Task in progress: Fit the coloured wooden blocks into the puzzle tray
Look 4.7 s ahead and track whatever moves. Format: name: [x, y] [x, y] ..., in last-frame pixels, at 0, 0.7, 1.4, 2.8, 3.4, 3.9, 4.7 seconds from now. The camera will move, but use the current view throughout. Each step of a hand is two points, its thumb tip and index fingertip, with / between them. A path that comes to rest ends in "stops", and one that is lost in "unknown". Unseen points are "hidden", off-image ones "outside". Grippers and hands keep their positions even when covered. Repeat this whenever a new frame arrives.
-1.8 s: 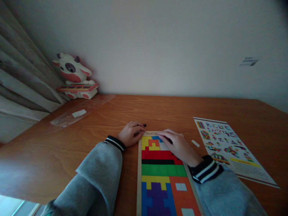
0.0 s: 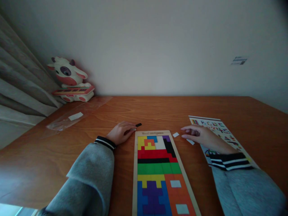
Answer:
black bar block: [138, 125] [138, 126] [136, 124] [158, 141] [161, 140] [161, 143] [162, 138]
left hand: [134, 131]/[138, 129] [133, 128]/[135, 127] [131, 127]/[136, 125] [151, 145]/[154, 141] [150, 144]/[152, 144] stops
right hand: [183, 135]/[181, 131] [177, 131]/[176, 133] [179, 135]/[181, 132] [159, 144]/[157, 143] [166, 145]/[163, 145] [162, 147]/[157, 142] [161, 141]/[160, 133]

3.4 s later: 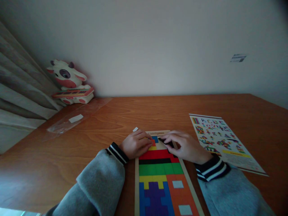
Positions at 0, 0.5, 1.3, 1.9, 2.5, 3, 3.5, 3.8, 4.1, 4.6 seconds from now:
small white block: [135, 129] [135, 129] [135, 129] [136, 130] hidden hidden [154, 141] hidden hidden hidden
small white block: [176, 133] [176, 133] [176, 133] [176, 133] [175, 132] [175, 132] [164, 134] [163, 135] [164, 134] [161, 134]
left hand: [151, 145]/[153, 145] [151, 145]/[153, 146] [151, 146]/[153, 145] [137, 133]/[138, 129] [136, 130]/[137, 129] [140, 133]/[143, 131] [149, 145]/[154, 144] [154, 149]/[158, 149] [156, 151]/[159, 152] [159, 153]/[160, 151]
right hand: [167, 145]/[165, 145] [163, 147]/[158, 142] [162, 141]/[161, 133] [188, 140]/[190, 140] [177, 134]/[175, 130] [174, 132]/[175, 133] [165, 136]/[163, 134] [164, 138]/[161, 134] [165, 136]/[162, 135] [164, 138]/[161, 136]

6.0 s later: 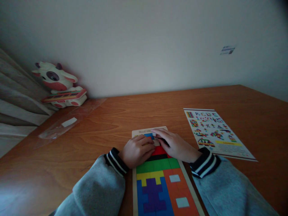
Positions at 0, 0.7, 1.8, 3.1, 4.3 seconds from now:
left hand: [155, 150]/[155, 149] [152, 147]/[154, 146] [148, 139]/[150, 136] [154, 147]/[158, 144] [141, 137]/[146, 131]
right hand: [160, 139]/[149, 131] [160, 134]/[156, 127] [159, 141]/[156, 142] [156, 143]/[152, 138] [156, 140]/[156, 130]

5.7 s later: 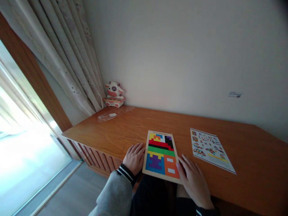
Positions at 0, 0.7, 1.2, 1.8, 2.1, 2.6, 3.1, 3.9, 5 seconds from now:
wooden puzzle tray: [161, 153] [165, 155] [164, 149] [138, 139] [139, 137] [140, 137] [138, 132] [137, 126] [166, 118]
small blue L-shaped block: [160, 136] [163, 137] [160, 132] hidden hidden hidden hidden hidden [142, 119]
set of coloured wooden blocks: [161, 152] [165, 154] [163, 148] hidden hidden hidden hidden hidden [138, 127]
yellow T-shaped block: [151, 136] [154, 138] [153, 135] hidden hidden hidden [152, 125] stops
left hand: [143, 154]/[147, 148] [148, 159]/[149, 150] [147, 157]/[147, 149] [111, 161]/[116, 160] [125, 152]/[127, 148] [132, 156]/[128, 142] [131, 146]/[127, 137] [131, 135]/[127, 128] [164, 125]/[167, 124]
right hand: [177, 167]/[177, 158] [186, 180]/[191, 181] [181, 169]/[180, 159] [124, 152]/[129, 142] [129, 150]/[131, 142] [140, 158]/[142, 143] [137, 149]/[139, 138] [140, 138]/[144, 126] [172, 124]/[169, 125]

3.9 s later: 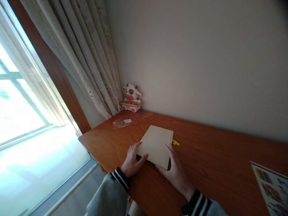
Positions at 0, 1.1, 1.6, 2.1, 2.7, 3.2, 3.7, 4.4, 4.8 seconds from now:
wooden puzzle tray: [156, 144] [204, 139] [225, 162] [219, 172] [213, 183] [211, 181] stops
left hand: [146, 155]/[142, 143] [204, 156]/[206, 151] unknown
right hand: [160, 163]/[166, 146] [216, 154]/[209, 151] [245, 162]/[243, 164] unknown

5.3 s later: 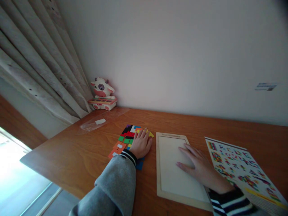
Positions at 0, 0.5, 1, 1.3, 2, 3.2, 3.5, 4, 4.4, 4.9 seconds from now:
set of coloured wooden blocks: [129, 142] [128, 144] [134, 146] [135, 147] [132, 147] [132, 146] [132, 146] [130, 144] stops
yellow wooden block: hidden hidden hidden hidden hidden [147, 140] [147, 140] [151, 142] [155, 143] [167, 162]
left hand: [151, 140]/[150, 132] [145, 139]/[143, 133] [143, 137]/[138, 131] [146, 140]/[143, 135] [147, 141]/[146, 139] [148, 142]/[149, 136] [149, 142]/[149, 138] [146, 139]/[150, 135] [154, 146]/[158, 148] [167, 164]/[167, 163]
right hand: [179, 163]/[179, 149] [178, 163]/[179, 149] [179, 163]/[179, 149] [179, 163]/[179, 149] [179, 163]/[179, 149] [179, 163]/[179, 149] [179, 163]/[179, 149] [178, 163]/[179, 149] [180, 156]/[181, 149] [173, 167]/[171, 160]

